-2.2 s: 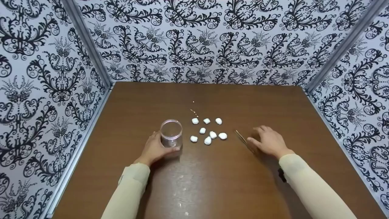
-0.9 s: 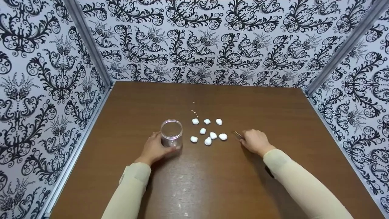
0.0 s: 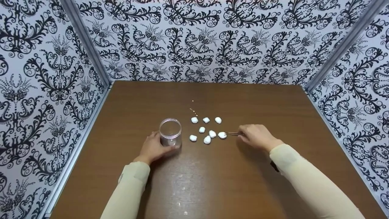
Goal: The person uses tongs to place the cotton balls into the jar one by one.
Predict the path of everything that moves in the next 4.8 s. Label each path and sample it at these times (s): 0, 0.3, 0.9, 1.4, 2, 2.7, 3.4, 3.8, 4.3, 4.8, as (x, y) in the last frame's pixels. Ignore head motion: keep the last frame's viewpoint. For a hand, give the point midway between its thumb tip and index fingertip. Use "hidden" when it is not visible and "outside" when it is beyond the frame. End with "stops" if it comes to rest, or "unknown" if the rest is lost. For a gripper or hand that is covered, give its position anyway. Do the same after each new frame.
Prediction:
metal tweezers: (235, 134) (234, 134) (233, 134) (232, 135) (231, 136) (231, 136) (227, 126) (205, 116) (183, 125) (184, 126)
white cotton ball: (222, 135) (222, 135) (222, 135) (222, 135) (222, 135) (223, 135) (218, 125) (195, 115) (174, 127) (172, 131)
right hand: (241, 137) (241, 137) (240, 137) (238, 139) (237, 139) (237, 139) (231, 128) (209, 120) (188, 127) (190, 128)

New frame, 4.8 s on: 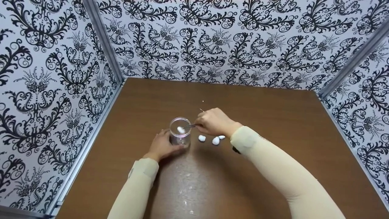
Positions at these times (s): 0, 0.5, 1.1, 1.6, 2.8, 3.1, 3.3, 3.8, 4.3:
metal tweezers: (194, 125) (211, 119) (237, 135) (236, 135) (230, 136) (231, 135) (233, 134) (235, 129) (214, 117)
white cotton ball: (181, 130) (175, 141) stops
white cotton ball: (222, 137) (222, 137) (222, 137) (222, 137) (221, 135) (222, 135) (224, 134) (225, 128) (203, 117)
right hand: (200, 128) (215, 122) (242, 139) (241, 138) (235, 140) (236, 139) (238, 138) (240, 132) (220, 121)

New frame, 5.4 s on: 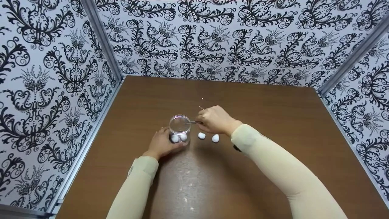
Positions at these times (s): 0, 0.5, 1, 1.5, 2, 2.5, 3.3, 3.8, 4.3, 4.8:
metal tweezers: (194, 122) (218, 120) (231, 136) (226, 137) (228, 135) (227, 136) stops
right hand: (201, 125) (222, 124) (236, 139) (232, 140) stops

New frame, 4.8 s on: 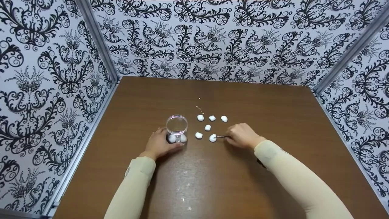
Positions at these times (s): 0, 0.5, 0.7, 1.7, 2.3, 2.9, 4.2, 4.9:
metal tweezers: (222, 137) (226, 132) (225, 128) (192, 119) (192, 122) (206, 117) (233, 120) (232, 119)
white cotton ball: (213, 138) (215, 133) (215, 129) (180, 121) (182, 133) stops
right hand: (229, 139) (231, 135) (231, 131) (197, 121) (199, 124) (209, 120) (239, 123) (237, 121)

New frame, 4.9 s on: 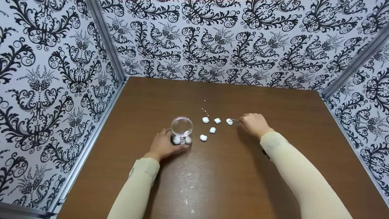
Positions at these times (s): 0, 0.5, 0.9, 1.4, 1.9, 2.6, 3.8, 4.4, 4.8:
metal tweezers: (238, 122) (238, 122) (237, 123) (239, 122) (234, 123) (207, 118) (196, 125) stops
white cotton ball: (229, 122) (229, 122) (229, 121) (230, 121) (225, 122) (196, 118) (186, 125) (186, 126) (182, 142)
right hand: (243, 124) (243, 126) (243, 126) (244, 126) (239, 126) (213, 121) (202, 127) stops

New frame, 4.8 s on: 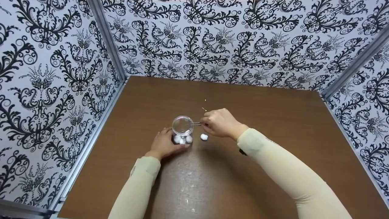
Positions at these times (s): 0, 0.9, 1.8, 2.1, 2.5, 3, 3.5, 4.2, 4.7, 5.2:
metal tweezers: (198, 124) (231, 122) (227, 119) (226, 121) (226, 121) (229, 121) (226, 121) (207, 117) (198, 123) (198, 124)
white cotton ball: (218, 120) (218, 120) (218, 120) (218, 120) (218, 120) (220, 121) (217, 120) (196, 117) (188, 123) (186, 141)
right hand: (205, 126) (235, 125) (232, 123) (231, 125) (231, 126) (234, 124) (232, 123) (213, 121) (205, 125) (206, 127)

